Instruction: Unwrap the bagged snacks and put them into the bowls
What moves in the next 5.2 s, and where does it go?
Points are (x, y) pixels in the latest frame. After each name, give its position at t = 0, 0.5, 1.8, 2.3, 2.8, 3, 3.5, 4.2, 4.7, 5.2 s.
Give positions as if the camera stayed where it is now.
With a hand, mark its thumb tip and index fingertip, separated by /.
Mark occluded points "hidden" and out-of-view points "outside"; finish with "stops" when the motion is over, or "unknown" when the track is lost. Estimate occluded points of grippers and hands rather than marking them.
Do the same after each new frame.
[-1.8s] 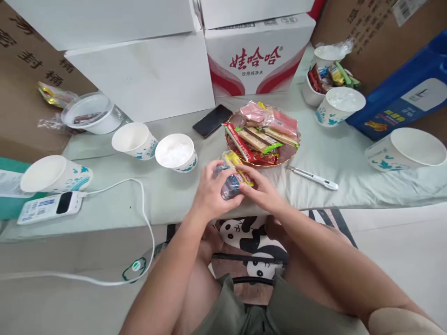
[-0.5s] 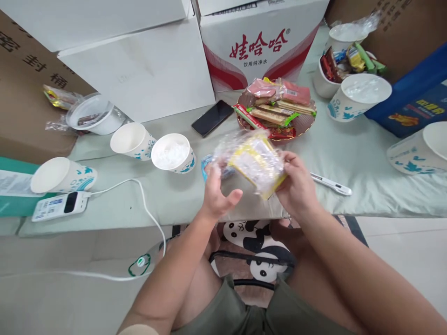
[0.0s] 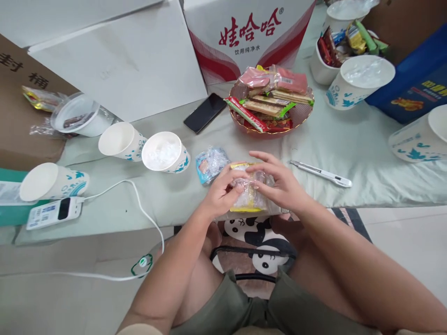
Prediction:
yellow snack packs: (248, 189) (245, 177) (239, 159) (244, 165) (258, 177) (257, 173) (257, 173) (245, 178) (243, 175) (313, 176)
clear plastic wrap: (251, 189) (250, 177) (243, 158) (244, 161) (256, 180) (261, 176) (262, 184) (266, 194) (253, 197) (255, 193)
white utility knife: (322, 173) (322, 173) (262, 177) (299, 157) (307, 162) (307, 162) (307, 162) (307, 162) (307, 162) hidden
left hand: (243, 184)/(247, 180) (244, 186)/(242, 177) (239, 171)/(237, 168) (248, 176)/(234, 163) (228, 168)/(226, 174) (218, 167)/(217, 177) (230, 182)/(231, 183) (233, 195)/(227, 204) (233, 185)/(228, 194) (212, 172)/(209, 177)
right hand: (251, 182)/(246, 168) (276, 176)/(265, 168) (263, 185)/(266, 197) (301, 162)/(300, 159) (284, 174)/(271, 167) (309, 168)/(303, 172) (276, 188)/(272, 189) (254, 188)/(240, 172) (249, 188)/(240, 162) (305, 193)/(283, 146)

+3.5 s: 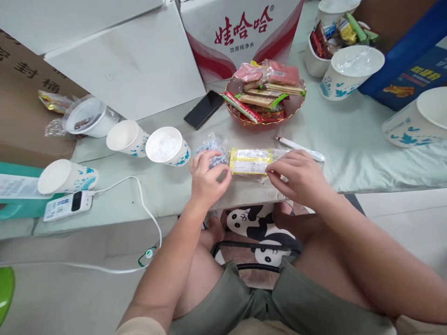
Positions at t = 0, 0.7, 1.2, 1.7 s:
yellow snack packs: (251, 162) (241, 166) (240, 165) (297, 155)
clear plastic wrap: (256, 171) (260, 181) (248, 183) (250, 180)
left hand: (227, 171)/(228, 173) (229, 182)/(225, 191) (229, 173)/(225, 182) (210, 162)/(208, 166)
right hand: (269, 173)/(266, 175) (250, 177)/(236, 162) (245, 178)/(236, 153) (290, 170)/(272, 132)

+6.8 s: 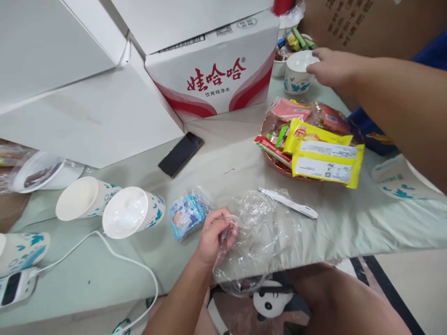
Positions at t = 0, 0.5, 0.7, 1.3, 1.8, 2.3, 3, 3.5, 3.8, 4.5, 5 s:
yellow snack packs: (325, 158) (315, 143) (316, 122) (314, 89) (329, 97) stops
clear plastic wrap: (257, 237) (256, 239) (253, 236) (261, 243) (258, 257) (196, 291) (190, 265) (189, 254) (217, 255) (235, 244) (241, 256)
red bowl of snacks: (307, 141) (301, 137) (302, 120) (301, 94) (310, 98) stops
white paper cup with blue print: (300, 73) (310, 62) stops
left hand: (234, 218)/(228, 229) (238, 213)/(228, 221) (237, 212)/(227, 220) (237, 208)/(228, 216) (223, 221)/(223, 223) (139, 253)/(146, 261) (124, 236)/(134, 242) (117, 235)/(138, 234) (126, 242)/(148, 236) (167, 235)/(173, 227) (157, 235)/(165, 244)
right hand: (303, 68)/(310, 54) (300, 172)/(289, 146) (300, 151)/(288, 128) (301, 121)/(295, 95) (268, 201)/(267, 161) (240, 226)/(238, 217) (234, 251)/(226, 231) (223, 261)/(231, 218) (264, 247)/(273, 216) (274, 216)/(270, 201) (298, 225)/(310, 238)

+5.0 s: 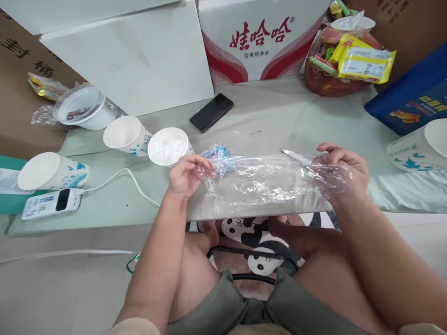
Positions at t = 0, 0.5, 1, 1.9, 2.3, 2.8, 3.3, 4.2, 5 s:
clear plastic wrap: (269, 179) (245, 192) (245, 181) (254, 202) (259, 200) (260, 179) (257, 186) (245, 191) (166, 152)
left hand: (199, 157)/(203, 167) (214, 181)/(211, 165) (202, 168)/(224, 146) (248, 182)/(246, 169) (234, 167)/(239, 178) (247, 181)/(246, 169) (234, 173)/(235, 172) (239, 194)/(239, 181) (180, 159)/(178, 158)
right hand: (320, 161)/(329, 170) (311, 160)/(308, 161) (253, 192)/(253, 191) (278, 179)/(275, 183) (291, 168)/(285, 173) (269, 176)/(272, 167) (282, 179)/(274, 176) (255, 201)/(248, 203) (225, 183)/(222, 185)

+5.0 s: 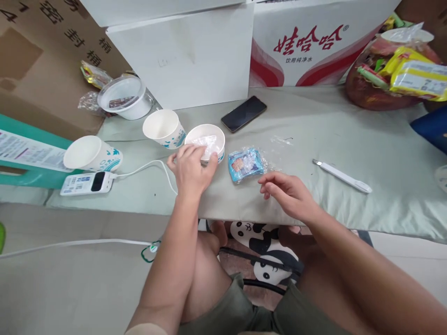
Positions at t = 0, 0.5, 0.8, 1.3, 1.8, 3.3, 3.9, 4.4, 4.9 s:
blue snack packets: (246, 165) (246, 165) (246, 165) (246, 165) (254, 157) (273, 186) (276, 182) (282, 169) (280, 164)
clear plastic wrap: (205, 146) (211, 135) (344, 152) (426, 118) (425, 108) stops
clear plastic wrap: (250, 162) (250, 162) (250, 162) (250, 162) (260, 158) (272, 183) (275, 180) (280, 170) (291, 171)
white paper cup with blue print: (205, 145) (215, 121) (335, 149) (409, 129) (411, 119) stops
left hand: (216, 154)/(213, 153) (238, 148)/(233, 139) (330, 176)/(343, 169) (319, 165)/(328, 162) (270, 149)/(269, 145) (287, 201)/(288, 180) (267, 175)/(263, 174) (286, 159)/(277, 153) (282, 168)/(278, 160)
right hand: (264, 184)/(258, 185) (297, 178)/(294, 166) (354, 159)/(363, 136) (425, 140)/(429, 137) (384, 154)/(380, 144) (284, 182)/(280, 180) (282, 185)/(286, 167) (305, 174)/(301, 174) (317, 177)/(311, 165)

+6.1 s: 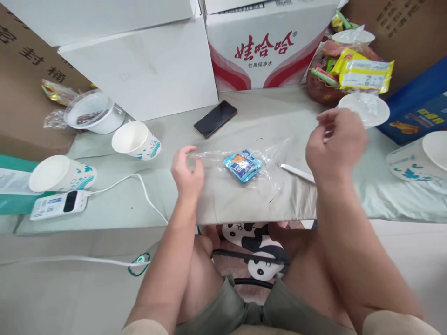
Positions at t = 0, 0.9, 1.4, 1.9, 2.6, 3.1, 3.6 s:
blue snack packets: (243, 166) (237, 165) (234, 165) (248, 156) (319, 123) (366, 17) (352, 47)
clear plastic wrap: (246, 167) (249, 184) (247, 187) (222, 177) (239, 171) (246, 165) (247, 163)
left hand: (200, 161)/(201, 152) (230, 182)/(232, 186) (224, 179)/(227, 186) (190, 167)/(198, 173) (202, 148)/(206, 153) (209, 143)/(214, 150) (212, 142)/(217, 149)
right hand: (306, 135)/(299, 127) (236, 167)/(250, 166) (235, 165)/(237, 167) (253, 159)/(249, 163) (321, 126)/(317, 118) (373, 6)/(376, 22) outside/(386, 7)

